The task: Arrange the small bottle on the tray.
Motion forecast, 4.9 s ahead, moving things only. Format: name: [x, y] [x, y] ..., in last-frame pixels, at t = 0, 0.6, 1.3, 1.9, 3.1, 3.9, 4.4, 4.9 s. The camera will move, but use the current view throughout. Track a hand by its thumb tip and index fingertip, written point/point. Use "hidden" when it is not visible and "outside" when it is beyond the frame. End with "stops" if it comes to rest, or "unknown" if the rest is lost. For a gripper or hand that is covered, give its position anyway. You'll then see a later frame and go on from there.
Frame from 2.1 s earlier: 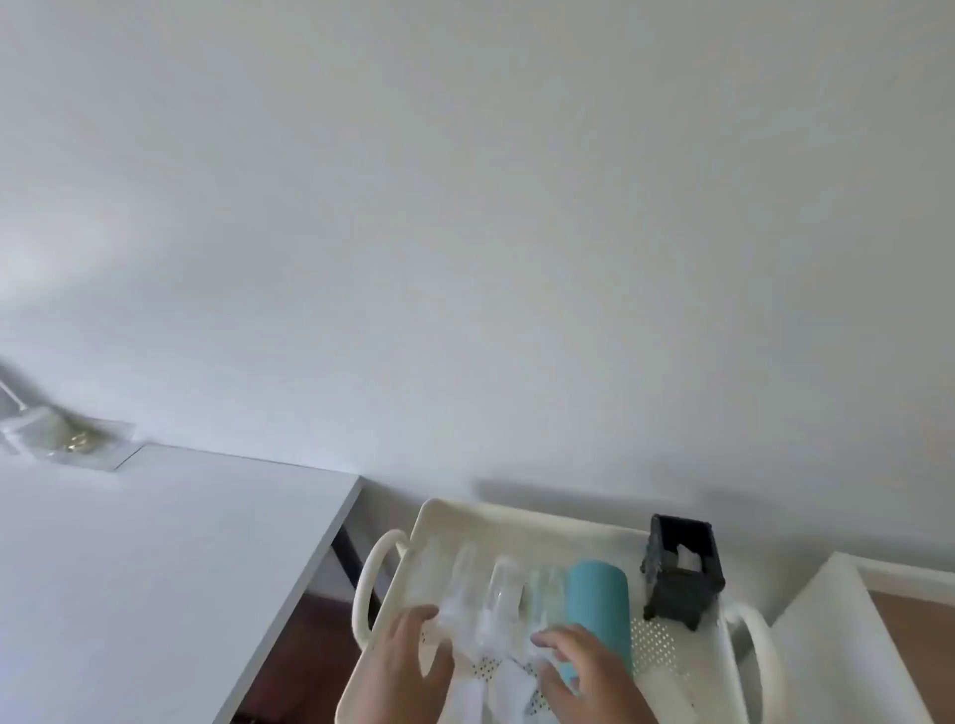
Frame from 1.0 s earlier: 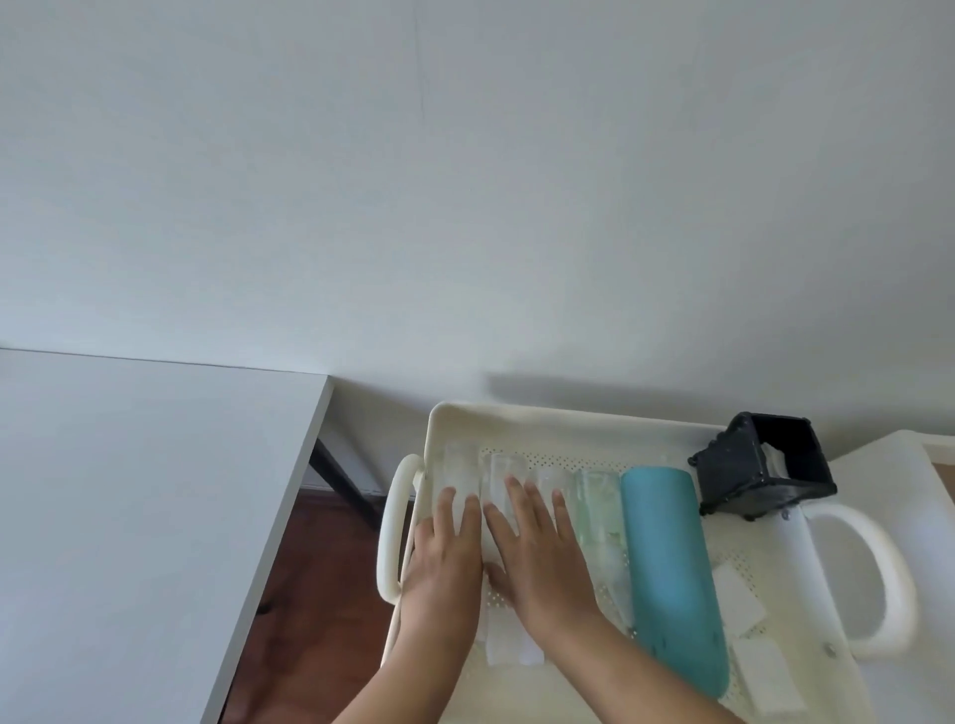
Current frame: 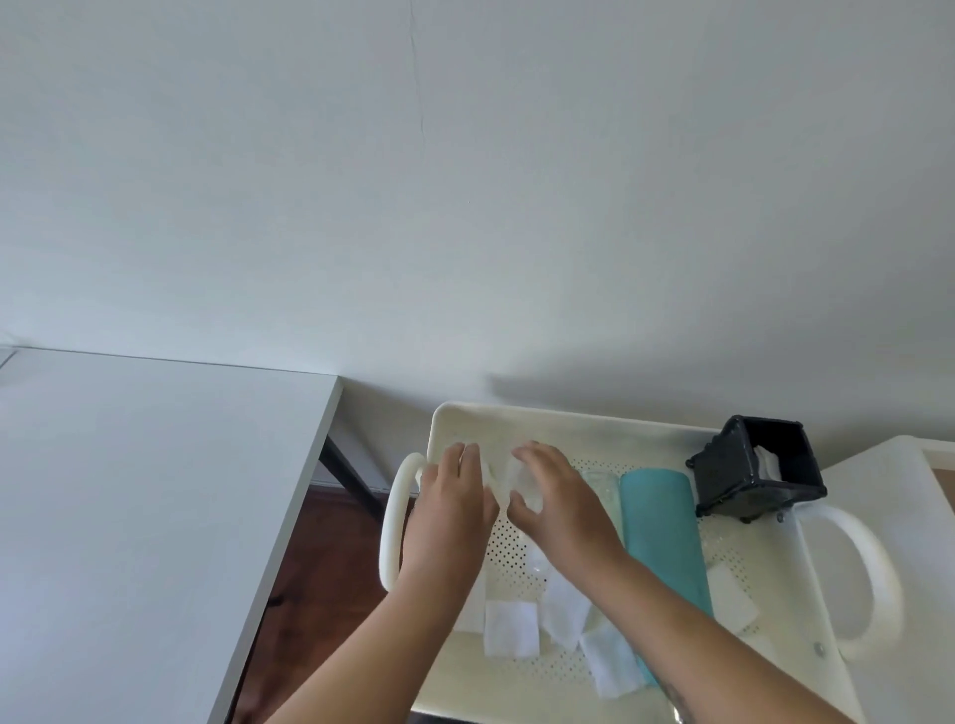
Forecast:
small clear bottle with white cap: [479, 475] [467, 439] [467, 430] stops
small clear bottle with white cap: [522, 481] [511, 457] [507, 437] stops
small clear bottle with white cap: [547, 516] [547, 516] [547, 516] [547, 516] [549, 516] [552, 502] [568, 467] [566, 465]
small greenish bottle with white cap: [603, 496] [603, 496] [603, 496] [603, 496] [599, 513] [612, 506] [623, 482] [618, 466]
left hand: [484, 486]/[475, 452] [473, 435]/[471, 396] [462, 433]/[475, 393] [471, 431]/[476, 383] [566, 565]/[522, 524] [561, 526]/[530, 500] [586, 464]/[558, 434] [580, 462]/[559, 417]
right hand: [512, 493]/[511, 451] [501, 453]/[500, 416] [505, 449]/[504, 400] [524, 458]/[532, 403] [596, 618]/[590, 570] [598, 579]/[594, 556] [620, 489]/[615, 448] [624, 474]/[619, 424]

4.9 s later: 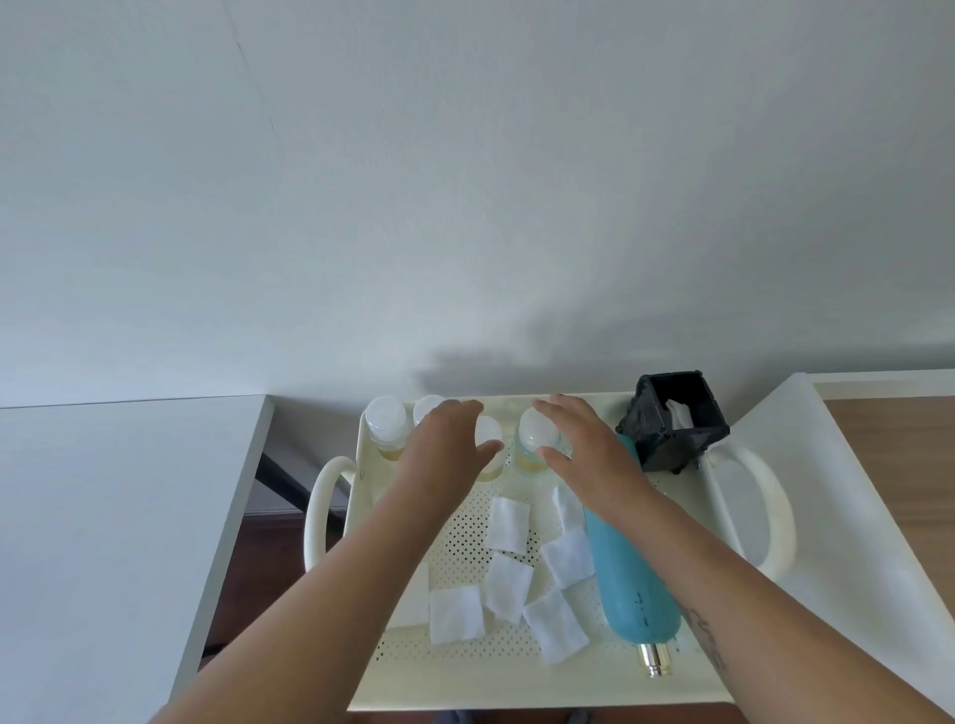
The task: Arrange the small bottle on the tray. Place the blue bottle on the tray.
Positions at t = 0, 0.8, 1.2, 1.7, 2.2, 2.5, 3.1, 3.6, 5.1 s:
small clear bottle with white cap: [488, 445] [484, 427] stops
large blue bottle with gold cap: [630, 555] [630, 555] [630, 555] [630, 555] [630, 555] [614, 528] [609, 524] [620, 496] [598, 408]
left hand: [499, 439]/[477, 400] [480, 428]/[492, 385] [476, 432]/[489, 384] [479, 429]/[484, 379] [584, 532]/[573, 486] [577, 503]/[573, 469] [543, 430]/[538, 383] stops
right hand: [543, 444]/[534, 398] [530, 430]/[521, 390] [527, 433]/[525, 389] [530, 435]/[532, 389] [645, 533]/[647, 497] [618, 575]/[658, 513] [596, 609]/[653, 530] [623, 557]/[653, 485] [588, 400]/[623, 353]

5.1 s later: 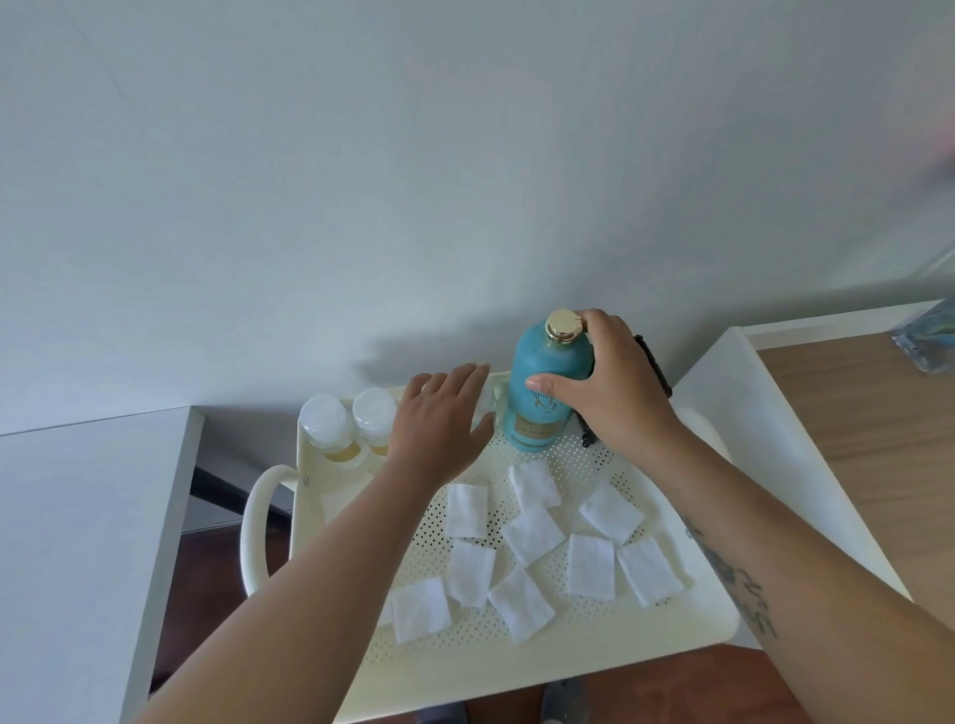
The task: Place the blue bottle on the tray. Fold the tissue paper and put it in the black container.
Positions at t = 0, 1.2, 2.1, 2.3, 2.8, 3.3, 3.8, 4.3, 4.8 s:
white square tissue pad: [384, 505] [384, 505] [384, 505] [384, 505] [377, 505] [412, 502] [416, 501] [454, 477] [628, 369]
white square tissue pad: [347, 517] [347, 517] [347, 517] [347, 517] [347, 517] [368, 512] [390, 506] [413, 500] [505, 448]
left hand: [488, 413]/[477, 367] [492, 414]/[482, 361] [375, 483]/[365, 449] [360, 516]/[355, 498] [356, 537]/[362, 522] [344, 521]/[358, 494] [348, 501]/[355, 487] [403, 485]/[404, 483] [495, 459]/[495, 441]
right hand: [531, 378]/[563, 326] [531, 387]/[557, 315] [479, 499]/[477, 485] [436, 497]/[435, 480] [391, 495]/[402, 490] [431, 487]/[442, 476] [435, 487]/[435, 482] [473, 474]/[477, 478] [650, 360]/[646, 369]

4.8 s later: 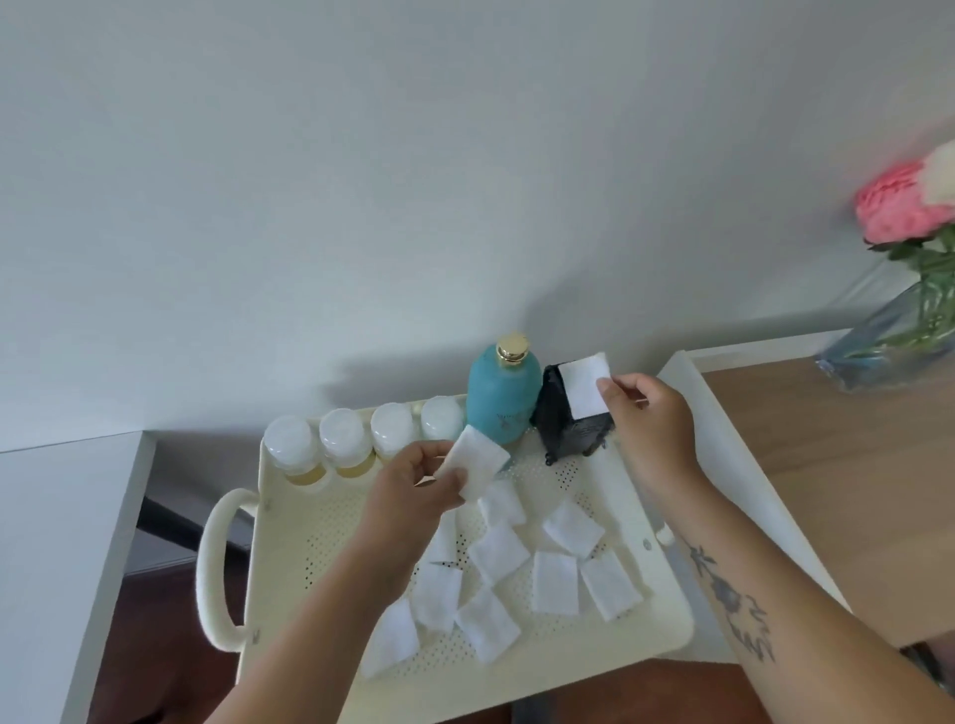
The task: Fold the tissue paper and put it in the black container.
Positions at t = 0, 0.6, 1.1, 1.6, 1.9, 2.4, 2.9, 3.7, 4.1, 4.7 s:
white square tissue pad: [472, 463] [552, 430] [566, 420] [590, 398] [583, 383] [577, 389] [579, 393] [589, 396] [589, 396] hidden
white square tissue pad: [443, 539] [443, 539] [443, 539] [443, 539] [443, 539] [443, 539] [438, 534] [509, 473] [565, 448] [582, 382]
left hand: [462, 474]/[462, 457] [546, 440]/[540, 441] [563, 429]/[560, 431] [584, 413]/[577, 413] [523, 449]/[518, 449] [436, 507]/[427, 503] [430, 521]/[409, 513] [502, 462]/[491, 463] [562, 440]/[545, 442] [495, 484]/[476, 476]
right hand: [605, 378]/[602, 387] [606, 381]/[604, 367] [594, 396]/[592, 415] [603, 388]/[607, 401] [595, 370]/[596, 377] [593, 378]/[600, 373] [571, 411]/[585, 424] [582, 422]/[581, 411] [570, 430]/[568, 436] [593, 367]/[601, 372]

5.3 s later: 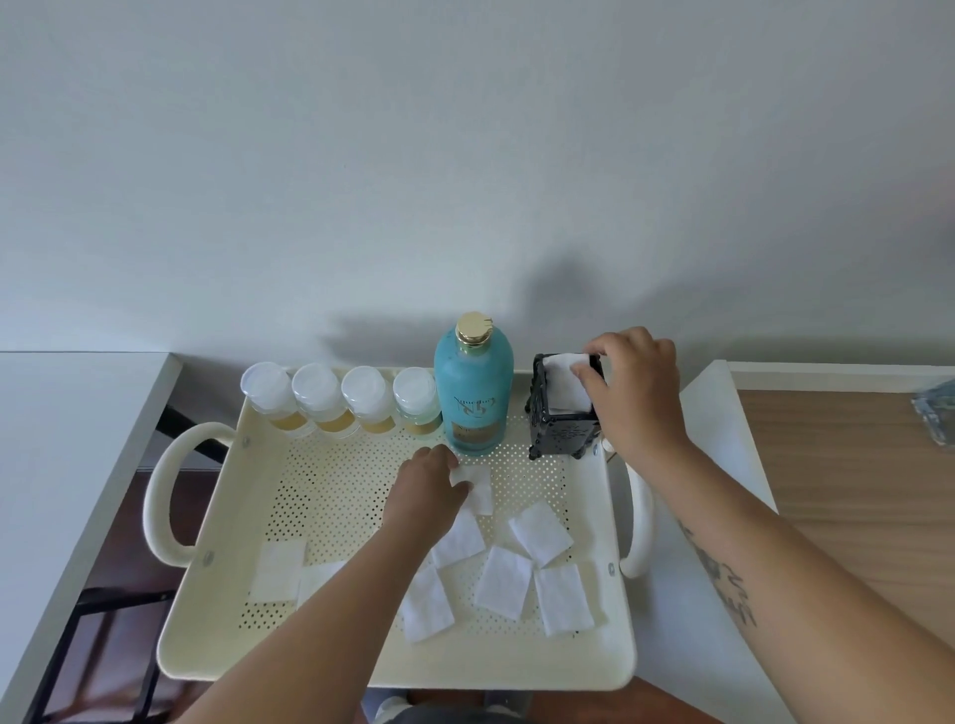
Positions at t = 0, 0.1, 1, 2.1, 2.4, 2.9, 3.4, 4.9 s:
white square tissue pad: [475, 488] [475, 489] [473, 487] [489, 480] [474, 460] [474, 456] [477, 461] [564, 383]
white square tissue pad: hidden hidden hidden [511, 475] [520, 457] [568, 378] [563, 388] hidden
left hand: [466, 478]/[454, 458] [466, 476]/[454, 459] [461, 474]/[456, 461] [482, 464]/[487, 464] [458, 450]/[465, 449] [455, 446]/[465, 442] [460, 445]/[468, 445] [450, 478]/[439, 464]
right hand: [578, 362]/[589, 352] [581, 358]/[587, 359] [555, 403]/[580, 424] [519, 480]/[512, 479] [543, 458]/[536, 458] [592, 373]/[581, 373] [591, 385]/[588, 383] [585, 376]/[587, 391]

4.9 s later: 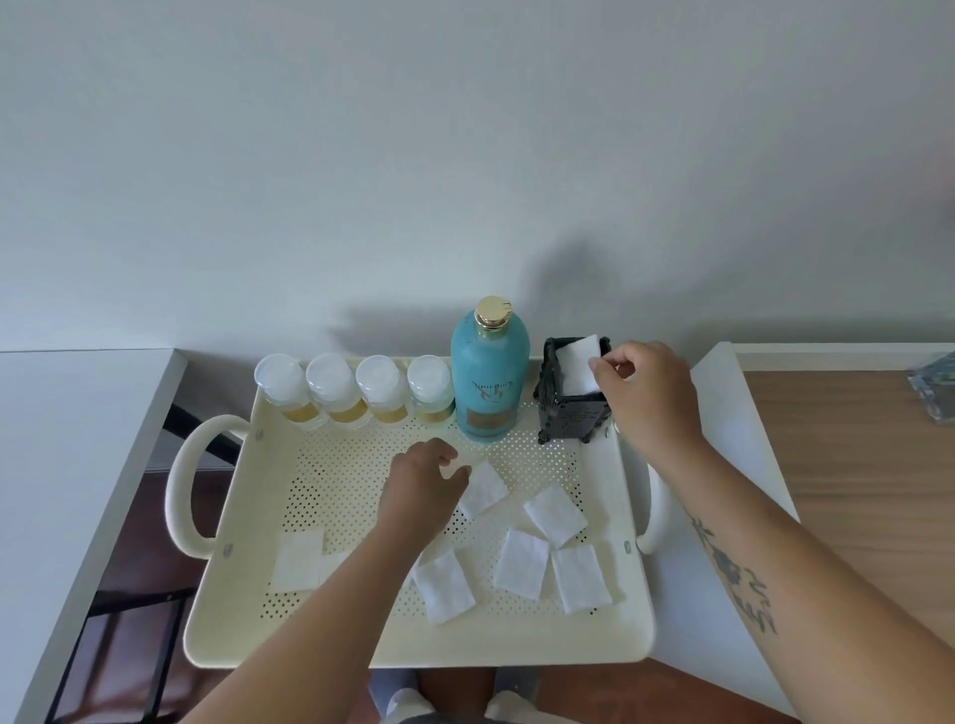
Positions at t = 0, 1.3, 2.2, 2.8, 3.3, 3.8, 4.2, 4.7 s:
white square tissue pad: [480, 490] [512, 442] [576, 376] stops
white square tissue pad: [409, 559] [409, 559] [409, 559] [409, 556] [407, 540] [425, 494] [439, 494] [525, 388]
left hand: [465, 465]/[453, 452] [496, 434]/[489, 437] [410, 511]/[403, 498] [393, 531]/[404, 514] [400, 520]/[397, 516] [412, 478]/[407, 483] [425, 493]/[426, 487] [346, 513]/[342, 515]
right hand: [599, 358]/[601, 374] [557, 426]/[564, 409] [598, 357]/[598, 362] [600, 364]/[606, 355] [552, 392]/[584, 399] [473, 474]/[479, 459] [464, 489]/[464, 490] [560, 391]/[558, 387]

